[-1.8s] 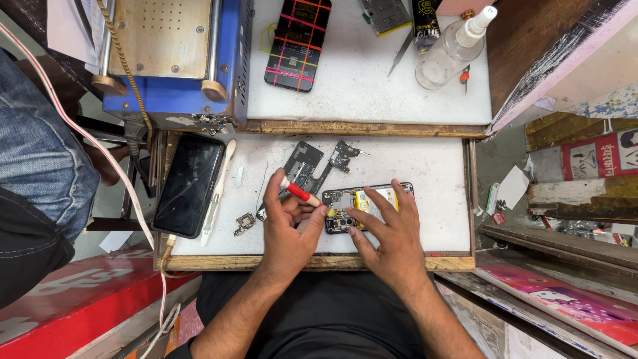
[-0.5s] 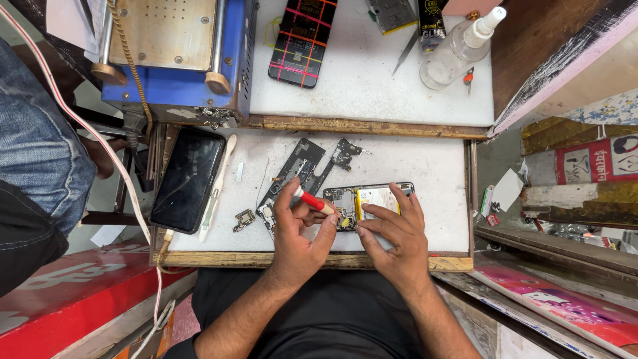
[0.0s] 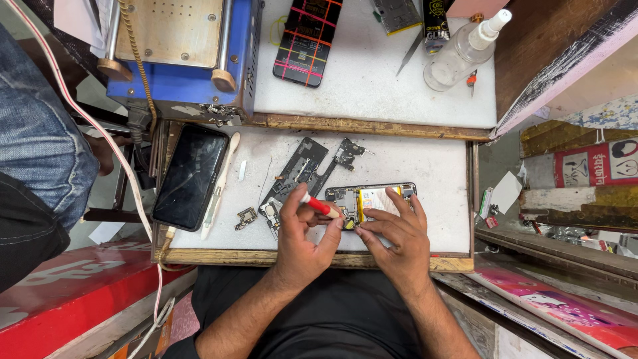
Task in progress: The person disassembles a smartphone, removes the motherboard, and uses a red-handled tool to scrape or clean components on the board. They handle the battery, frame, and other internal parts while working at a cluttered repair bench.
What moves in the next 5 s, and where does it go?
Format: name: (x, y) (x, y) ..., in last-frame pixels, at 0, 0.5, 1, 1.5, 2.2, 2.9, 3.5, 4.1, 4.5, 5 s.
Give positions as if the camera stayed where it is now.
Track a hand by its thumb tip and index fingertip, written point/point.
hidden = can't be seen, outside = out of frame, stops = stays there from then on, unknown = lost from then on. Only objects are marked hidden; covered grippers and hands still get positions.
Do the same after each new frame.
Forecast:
red-handled screwdriver: (320, 206) (336, 217) (324, 214) (319, 196) (322, 197) (339, 202) (313, 185) (303, 172) stops
left hand: (337, 222)/(308, 185) (350, 228)/(325, 201) (340, 221)/(312, 203) (330, 204)/(310, 185) (330, 206)/(315, 188) (345, 204)/(340, 183) (328, 194)/(303, 163) (314, 181)/(288, 145) stops
right hand: (358, 232)/(363, 228) (359, 233)/(363, 229) (343, 235)/(357, 192) (344, 225)/(349, 192) stops

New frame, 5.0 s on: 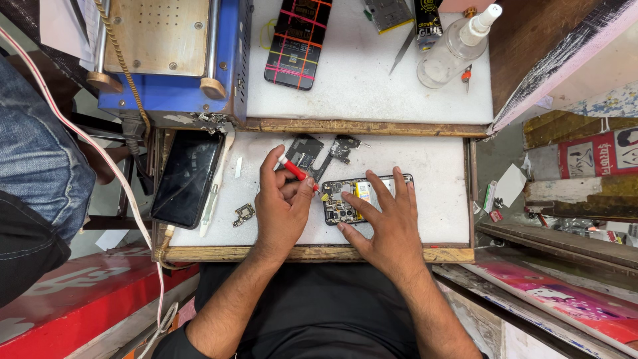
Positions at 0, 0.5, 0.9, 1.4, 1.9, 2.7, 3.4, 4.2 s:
red-handled screwdriver: (297, 173) (297, 174) (312, 188) (335, 205) (332, 200) (334, 206) (334, 204) (343, 206)
left hand: (307, 181)/(282, 147) (307, 182)/(280, 149) (324, 195)/(305, 168) (335, 214)/(356, 203) (339, 209)/(347, 192) (332, 208)/(353, 193) (335, 205)/(346, 188) (336, 215)/(353, 200)

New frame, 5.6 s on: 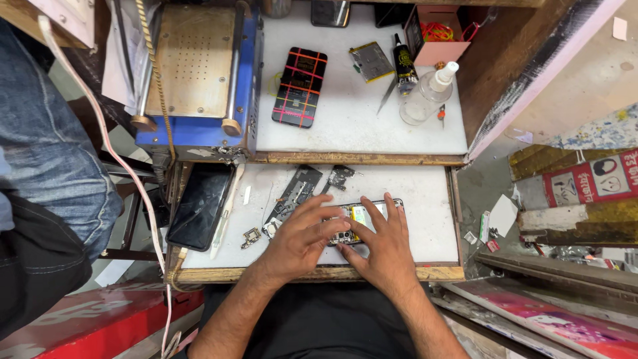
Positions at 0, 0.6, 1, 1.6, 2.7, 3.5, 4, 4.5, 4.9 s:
red-handled screwdriver: (337, 230) (340, 234) (332, 225) (337, 229) (336, 230) (264, 201) (249, 203) (248, 214) (248, 214)
small rectangular speaker module: (271, 229) (271, 229) (271, 229) (271, 229) (271, 229) (271, 229) (271, 229) (267, 244) (275, 250)
left hand: (327, 237)/(344, 223) (335, 240)/(348, 223) (331, 231)/(347, 217) (331, 234)/(351, 223) (331, 232)/(347, 218) (274, 216)/(264, 192) (247, 226)/(252, 206) (282, 261)/(268, 230) (286, 264)/(281, 243)
right hand: (342, 248)/(346, 217) (342, 247)/(349, 224) (342, 248)/(344, 219) (343, 249)/(347, 221) (342, 249)/(345, 221) (346, 246)/(348, 219) (348, 245)/(349, 224) (352, 243)/(352, 224) (363, 243)/(358, 224)

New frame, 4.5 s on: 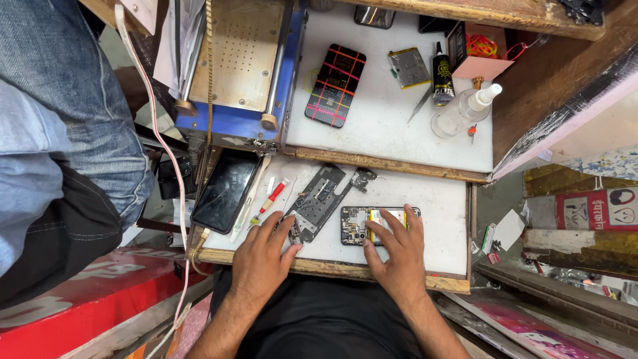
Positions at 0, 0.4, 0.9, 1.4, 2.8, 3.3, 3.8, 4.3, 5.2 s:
small rectangular speaker module: (295, 234) (301, 240) (325, 248) (328, 248) (329, 254) (333, 256) (328, 244) (332, 239) (278, 184)
left hand: (298, 249)/(289, 218) (302, 253)/(300, 233) (317, 255)/(318, 243) (318, 258)/(317, 246) (293, 246)/(293, 234) (321, 267)/(324, 250) (319, 256)/(314, 251) (338, 260)/(324, 253) (269, 197)/(269, 188)
right hand: (367, 242)/(370, 224) (377, 243)/(375, 225) (383, 242)/(378, 232) (381, 247)/(375, 236) (371, 247)/(370, 228) (379, 244)/(377, 228) (375, 246)/(370, 234) stops

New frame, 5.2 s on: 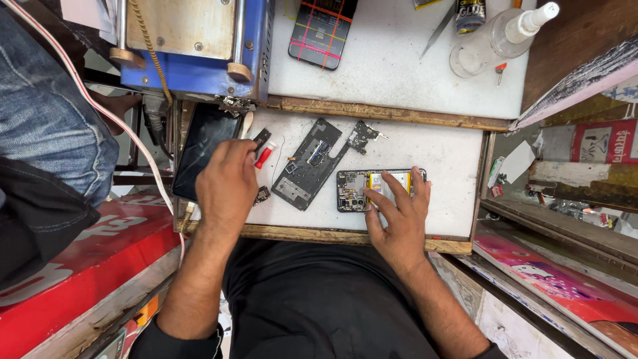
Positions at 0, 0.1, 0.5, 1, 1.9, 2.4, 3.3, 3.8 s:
small black motherboard cover: (363, 137) (363, 137) (360, 137) (352, 182) (357, 185) (355, 186) stops
left hand: (250, 156)/(249, 145) (256, 159)/(254, 146) (263, 171)/(256, 155) (309, 214)/(308, 194) (349, 191)/(347, 171) (349, 189)/(345, 171) (326, 223)/(341, 194) (323, 220)/(336, 191)
right hand: (372, 207)/(366, 193) (372, 207)/(367, 192) (364, 164)/(372, 131) (348, 203)/(367, 182) (362, 218)/(362, 196) (370, 212)/(363, 195) (367, 211)/(361, 191) (372, 213)/(359, 192)

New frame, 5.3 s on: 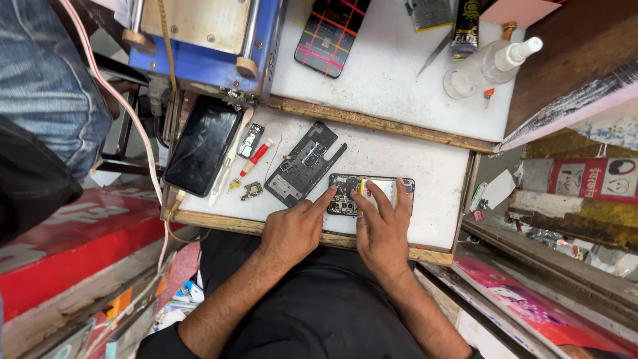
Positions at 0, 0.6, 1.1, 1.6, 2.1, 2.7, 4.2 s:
opened smartphone with yellow-edged battery: (371, 195) (369, 198) (368, 196) (369, 195) (371, 196) (373, 203) (344, 186)
small black motherboard cover: (344, 186) (344, 186) (342, 185) (344, 184) (345, 185) (349, 195) (364, 175)
left hand: (320, 217)/(332, 187) (320, 218)/(334, 191) (324, 216)/(333, 189) (321, 213)/(333, 187) (328, 208)/(325, 183) (335, 205)/(332, 189) (354, 190)/(358, 171)
right hand: (362, 215)/(354, 195) (355, 213)/(350, 196) (342, 213)/(340, 189) (345, 207)/(340, 186) (347, 210)/(342, 188) (351, 216)/(360, 172) (374, 180)/(362, 169)

